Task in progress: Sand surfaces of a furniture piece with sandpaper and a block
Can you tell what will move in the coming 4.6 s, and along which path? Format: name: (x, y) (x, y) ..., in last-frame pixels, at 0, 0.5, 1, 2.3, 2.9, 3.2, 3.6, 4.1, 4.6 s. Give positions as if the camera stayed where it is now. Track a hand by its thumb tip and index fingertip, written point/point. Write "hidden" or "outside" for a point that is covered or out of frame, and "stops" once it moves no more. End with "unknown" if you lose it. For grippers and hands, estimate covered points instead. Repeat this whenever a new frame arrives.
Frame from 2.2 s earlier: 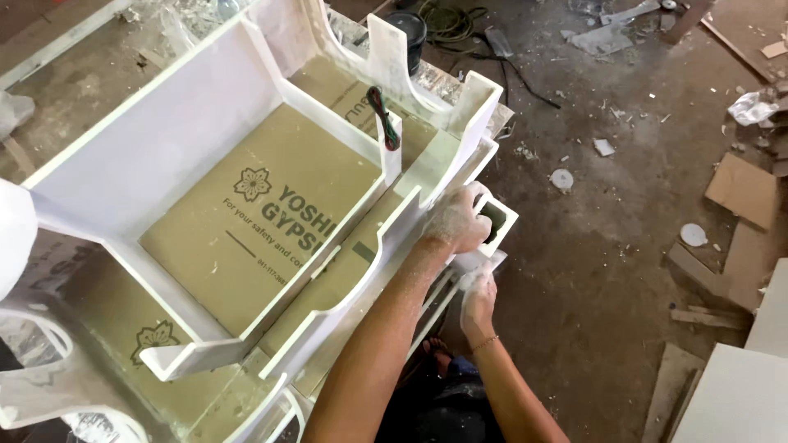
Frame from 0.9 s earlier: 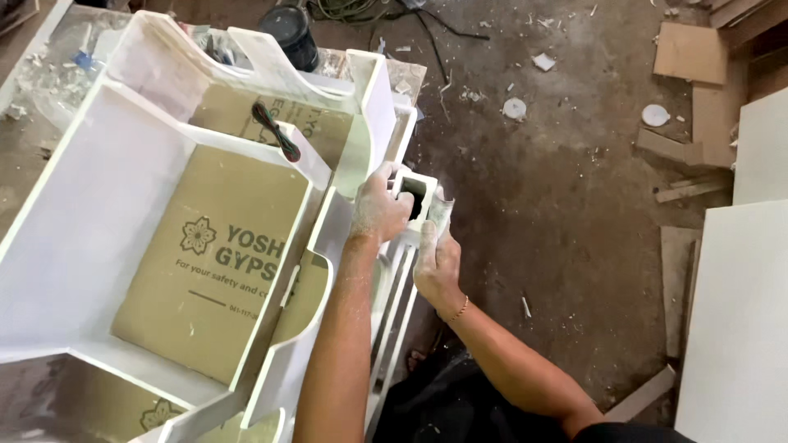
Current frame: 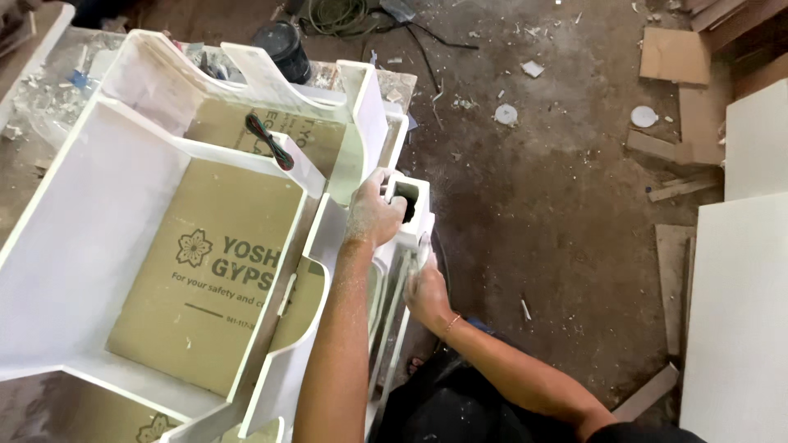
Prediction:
folded dusty white sandpaper: (421, 251) (422, 245) (414, 263) (423, 234) (421, 241) (424, 244) (423, 225) (423, 234) (434, 221)
right hand: (410, 251)/(414, 225) (399, 267)/(403, 245) (403, 266)/(410, 246) (413, 255)/(427, 213) (407, 275)/(408, 246) (407, 270)/(411, 241) (411, 260)/(417, 221) (416, 259)/(420, 246) (422, 241)/(412, 233)

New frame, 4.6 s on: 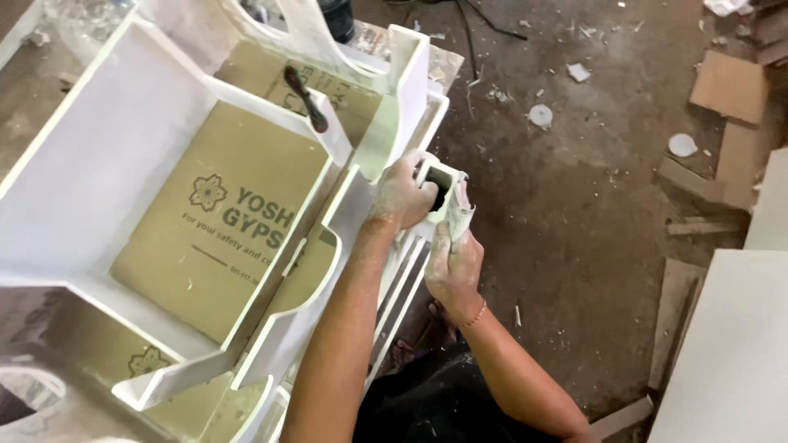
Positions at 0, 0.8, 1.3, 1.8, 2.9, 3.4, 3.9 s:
folded dusty white sandpaper: (458, 217) (455, 238) (448, 236) (476, 208) (474, 172) (509, 65) (448, 43)
left hand: (430, 188)/(438, 168) (429, 187)/(433, 175) (428, 184)/(418, 178) (426, 181)/(419, 170) (431, 182)/(433, 177) (450, 70)/(425, 58) (425, 59)/(401, 56)
right hand: (442, 234)/(433, 224) (445, 244)/(439, 246) (441, 248)/(430, 251) (473, 210)/(467, 201) (492, 180)/(475, 175) (511, 58)/(499, 61) (448, 41)/(436, 40)

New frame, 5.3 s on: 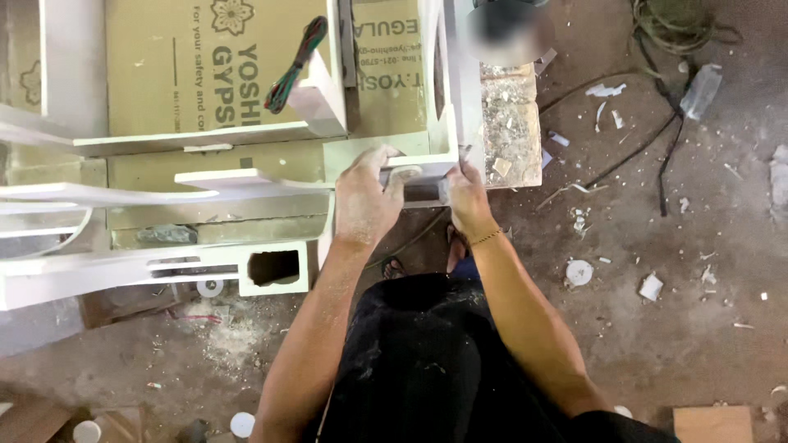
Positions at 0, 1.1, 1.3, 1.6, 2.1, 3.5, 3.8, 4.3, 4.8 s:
folded dusty white sandpaper: (447, 188) (422, 237) (378, 241) (393, 209) (420, 194) (435, 189) (430, 193) (437, 202) (452, 178)
left hand: (409, 173)/(401, 158) (425, 234)/(423, 230) (395, 238)/(401, 245) (411, 208)/(373, 213) (452, 191)/(427, 195) (479, 170)/(437, 179) (474, 163)/(438, 179) (470, 175)/(438, 181) (499, 170)/(452, 174)
right hand: (452, 164)/(439, 163) (445, 225)/(431, 222) (452, 207)/(441, 204) (511, 133)/(496, 134) (473, 65)/(455, 77) (450, 94)/(422, 122) (446, 92)/(419, 112) (451, 101)/(426, 123) (454, 106)/(427, 125)

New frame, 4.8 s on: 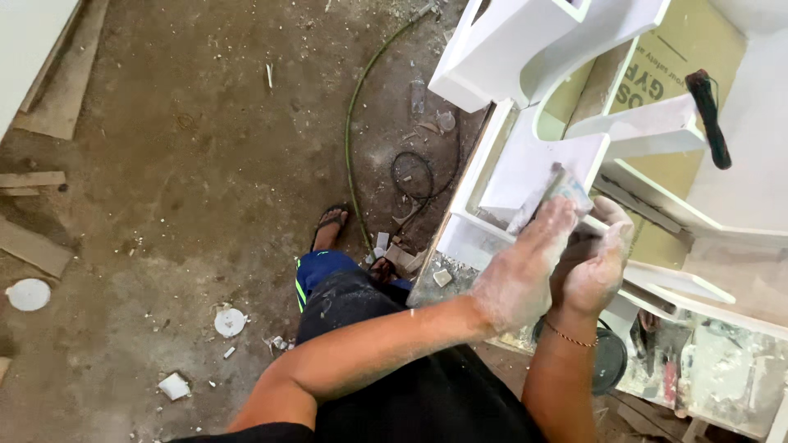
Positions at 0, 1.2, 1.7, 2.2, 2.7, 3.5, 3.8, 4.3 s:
folded dusty white sandpaper: (557, 196) (497, 182) (505, 155) (492, 182) (497, 167) (493, 172) (486, 176) (531, 146)
left hand: (532, 247)/(562, 197) (480, 229)/(473, 215) (476, 212)/(486, 209) (488, 221)/(507, 205) (486, 213)/(497, 174) (497, 206)/(493, 202) (477, 209)/(472, 206) (516, 192)/(528, 166)
right hand: (626, 229)/(604, 201) (615, 226)/(600, 208) (609, 222)/(598, 209) (613, 223)/(602, 209) (614, 227)/(603, 212) (629, 226)/(605, 202) (636, 231)/(606, 212) (621, 231)/(595, 213)

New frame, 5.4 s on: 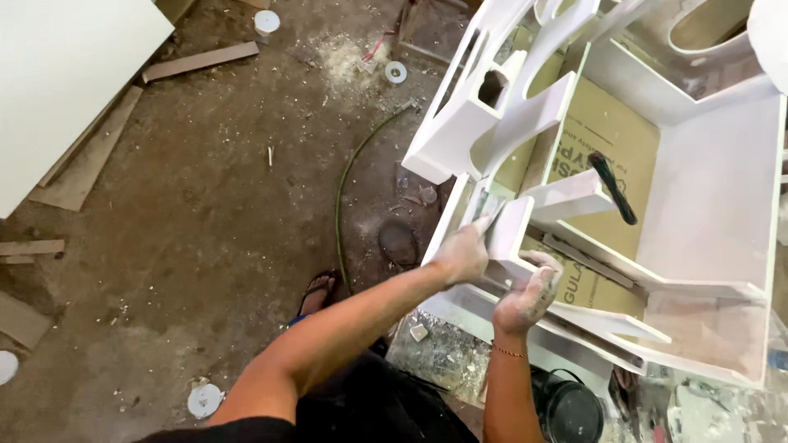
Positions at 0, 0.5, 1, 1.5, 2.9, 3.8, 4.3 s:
folded dusty white sandpaper: (488, 212) (473, 200) (465, 198) (450, 244) (476, 237) (481, 214) (455, 227)
left hand: (497, 239)/(497, 224) (479, 240)/(476, 227) (473, 223)/(472, 231) (449, 289)/(441, 289) (457, 262)/(451, 270) (479, 237)/(476, 232) (460, 250)/(452, 261)

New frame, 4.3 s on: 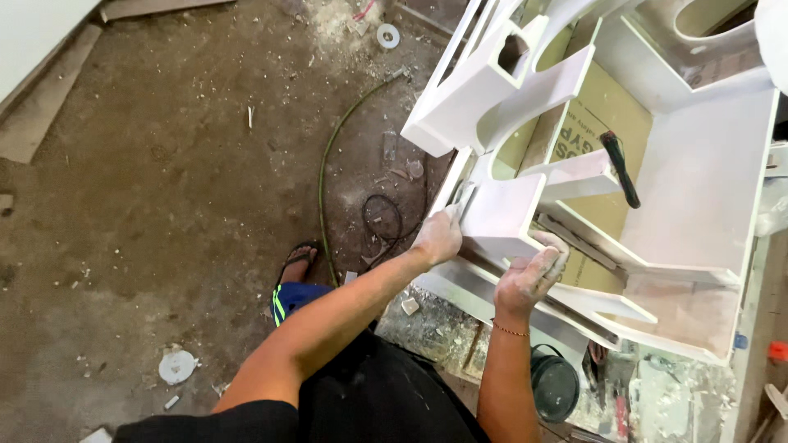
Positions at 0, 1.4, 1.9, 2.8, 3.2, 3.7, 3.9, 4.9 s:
folded dusty white sandpaper: (463, 201) (518, 206) (482, 217) (499, 211) (488, 194) (496, 199) (488, 205) (488, 254)
left hand: (467, 225)/(456, 236) (495, 259)/(520, 230) (490, 264)/(510, 226) (486, 241)/(499, 220) (485, 220)/(482, 219) (482, 236)/(491, 216) (485, 228)/(486, 222) (489, 246)/(490, 262)
right hand: (557, 255)/(544, 245) (556, 246)/(542, 235) (562, 248)/(540, 236) (562, 247)/(539, 235) (557, 249)/(537, 236) (552, 247)/(532, 236) (557, 248)/(534, 235) (577, 294)/(587, 268)

